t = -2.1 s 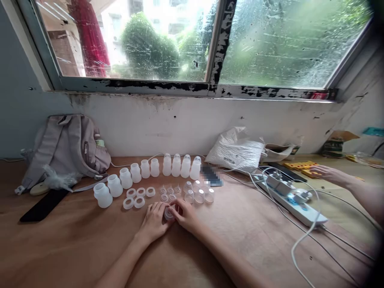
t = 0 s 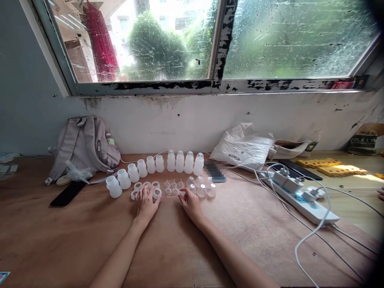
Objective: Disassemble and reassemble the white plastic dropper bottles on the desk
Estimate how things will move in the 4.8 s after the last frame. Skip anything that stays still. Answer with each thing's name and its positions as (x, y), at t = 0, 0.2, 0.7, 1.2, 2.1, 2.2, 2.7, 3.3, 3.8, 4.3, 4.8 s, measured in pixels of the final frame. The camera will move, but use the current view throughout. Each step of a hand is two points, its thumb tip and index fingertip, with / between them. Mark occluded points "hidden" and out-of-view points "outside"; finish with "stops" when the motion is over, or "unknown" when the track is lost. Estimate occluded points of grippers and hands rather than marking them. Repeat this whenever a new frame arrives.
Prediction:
white plastic bottle: (171, 162) (171, 162) (171, 162) (171, 162) (171, 162) (171, 162) (171, 162) (171, 162) (170, 162) (172, 168) (170, 204)
white screw ring: (171, 155) (171, 155) (171, 155) (171, 155) (171, 155) (171, 155) (171, 155) (171, 155) (174, 167) (177, 182) (181, 199)
clear plastic cap: (171, 152) (171, 152) (171, 152) (171, 152) (171, 152) (171, 152) (171, 152) (171, 152) (175, 164) (180, 179) (186, 197)
left hand: (159, 196)/(157, 188) (157, 196)/(155, 188) (158, 195)/(152, 185) (160, 197)/(155, 184) (158, 195)/(159, 189) (158, 194)/(159, 190) (159, 196)/(160, 190) (159, 196)/(161, 191) (157, 195)/(159, 189) (160, 194)/(157, 183) (169, 210)/(167, 198)
right hand: (181, 195)/(180, 192) (182, 197)/(180, 193) (185, 192)/(182, 191) (182, 190)/(179, 187) (183, 191)/(181, 188) (183, 191)/(181, 189) (183, 191)/(181, 188) (182, 191)/(182, 182) (171, 158)/(170, 149) (174, 168)/(172, 162) (183, 188)/(186, 198)

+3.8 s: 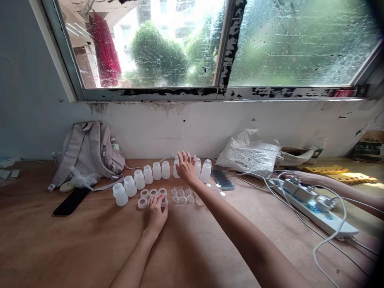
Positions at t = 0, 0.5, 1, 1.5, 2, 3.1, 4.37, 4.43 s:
white plastic bottle: (177, 169) (179, 175) (179, 213) (181, 220) (167, 205) (175, 205) (174, 217) (173, 217)
white screw ring: (182, 175) (186, 190) (191, 209) (194, 214) (175, 193) (184, 197) (187, 208) (187, 207)
clear silicone nipple: hidden hidden hidden (201, 210) (180, 187) (189, 194) (193, 204) (192, 203)
clear plastic cap: (183, 172) (189, 187) (196, 207) (207, 203) (217, 192) (200, 204) hidden hidden
left hand: (165, 204)/(167, 198) (169, 203)/(165, 191) (180, 221)/(177, 207) (179, 219)/(180, 226) (159, 197)/(173, 206) (179, 215)/(175, 205) (171, 206)/(181, 223) (170, 205)/(179, 222)
right hand: (178, 165)/(177, 156) (183, 176)/(181, 169) (194, 197)/(197, 208) (213, 194)/(211, 204) (221, 186)/(220, 188) (194, 201)/(198, 195) (188, 207)/(190, 204) (188, 207)/(188, 202)

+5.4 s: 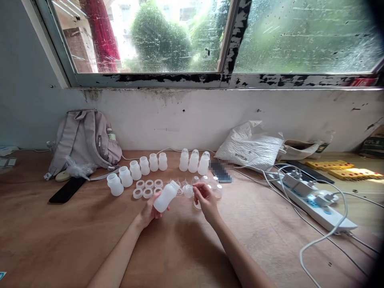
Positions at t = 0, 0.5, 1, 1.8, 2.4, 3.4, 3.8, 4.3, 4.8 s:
white plastic bottle: (166, 197) (165, 187) (174, 165) (172, 161) stops
white screw ring: (188, 191) (174, 209) (174, 209) (163, 196) (163, 199) (137, 204) stops
clear silicone nipple: (193, 190) (174, 207) (174, 207) (164, 194) (166, 198) (174, 198) stops
left hand: (161, 191)/(169, 197) (160, 191)/(158, 185) (164, 195)/(165, 188) (165, 200)/(166, 190) (163, 202)/(168, 191) (138, 205)/(136, 199) (135, 205)/(132, 197) stops
right hand: (194, 188)/(194, 188) (178, 199)/(180, 189) (177, 164)/(178, 163) (165, 176)/(167, 177) (169, 200)/(167, 199) (174, 199)/(177, 199) stops

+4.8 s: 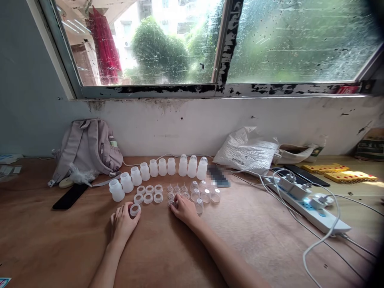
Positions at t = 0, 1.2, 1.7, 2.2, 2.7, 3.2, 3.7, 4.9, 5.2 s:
white plastic bottle: (183, 166) (182, 167) (180, 173) (184, 222) (180, 226) (170, 207) (173, 209) (171, 217) (173, 219)
white screw ring: (184, 160) hidden (190, 170) (196, 212) (195, 217) (176, 191) (177, 194) (184, 205) (186, 207)
clear silicone nipple: hidden hidden hidden hidden (201, 211) (178, 183) (178, 186) (189, 200) (191, 203)
clear plastic cap: (184, 157) hidden (195, 169) (200, 209) (206, 208) (213, 194) (208, 206) stops
left hand: (138, 210)/(133, 205) (138, 210)/(139, 208) (147, 213)/(145, 203) (183, 236)/(186, 208) (171, 215)/(187, 227) (165, 205)/(173, 211) (170, 209)/(178, 214) (163, 214)/(180, 223) (166, 215)/(181, 225)
right hand: (172, 204)/(175, 203) (184, 161)/(180, 153) (190, 169)/(192, 165) (200, 202)/(198, 205) (212, 199)/(208, 199) (209, 191)/(209, 188) (208, 207)/(209, 201) (188, 209)/(186, 193) (194, 195)/(197, 203)

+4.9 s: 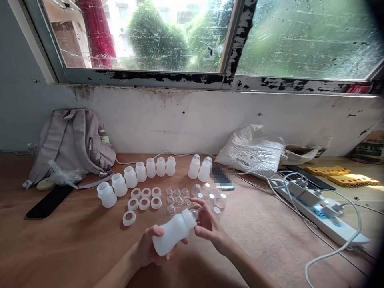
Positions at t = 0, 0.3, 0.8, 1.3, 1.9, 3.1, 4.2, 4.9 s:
white plastic bottle: (173, 233) (175, 234) (175, 231) (155, 198) (167, 204) (180, 167) stops
white screw ring: (189, 218) (191, 220) (192, 216) (182, 227) (177, 235) (162, 217) (161, 230) (141, 221)
clear silicone nipple: (196, 214) (198, 216) (198, 212) (186, 224) (178, 232) (165, 214) (168, 228) (181, 213)
left hand: (163, 229)/(183, 240) (166, 230)/(185, 242) (167, 225)/(184, 237) (152, 200)/(161, 202) (166, 212)/(166, 202) (166, 220)/(165, 210) (165, 231)/(164, 220) (145, 220)/(138, 202)
right hand: (197, 227)/(191, 203) (202, 206)/(204, 214) (203, 206)/(201, 207) (187, 219)/(186, 220) (173, 204)/(171, 195) (169, 193)/(171, 195) (177, 231)/(171, 226) (185, 217)/(178, 208)

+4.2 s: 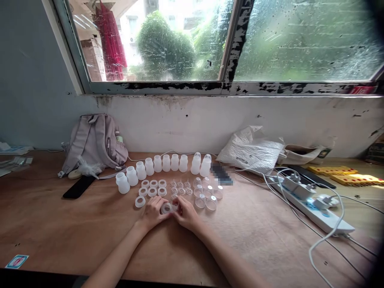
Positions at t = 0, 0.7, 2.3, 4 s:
white plastic bottle: (196, 164) (196, 164) (196, 163) (137, 217)
white screw ring: (166, 209) (150, 202) (151, 198) (151, 198)
clear silicone nipple: (172, 208) (183, 198) (182, 194) (182, 194)
clear plastic cap: (197, 155) (197, 155) hidden (224, 205)
left hand: (170, 211)/(169, 203) (154, 203)/(148, 189) (149, 200)/(148, 188) (136, 207)/(137, 213)
right hand: (179, 211)/(174, 207) (187, 202)/(181, 195) (197, 158)/(198, 153) (224, 201)/(231, 199)

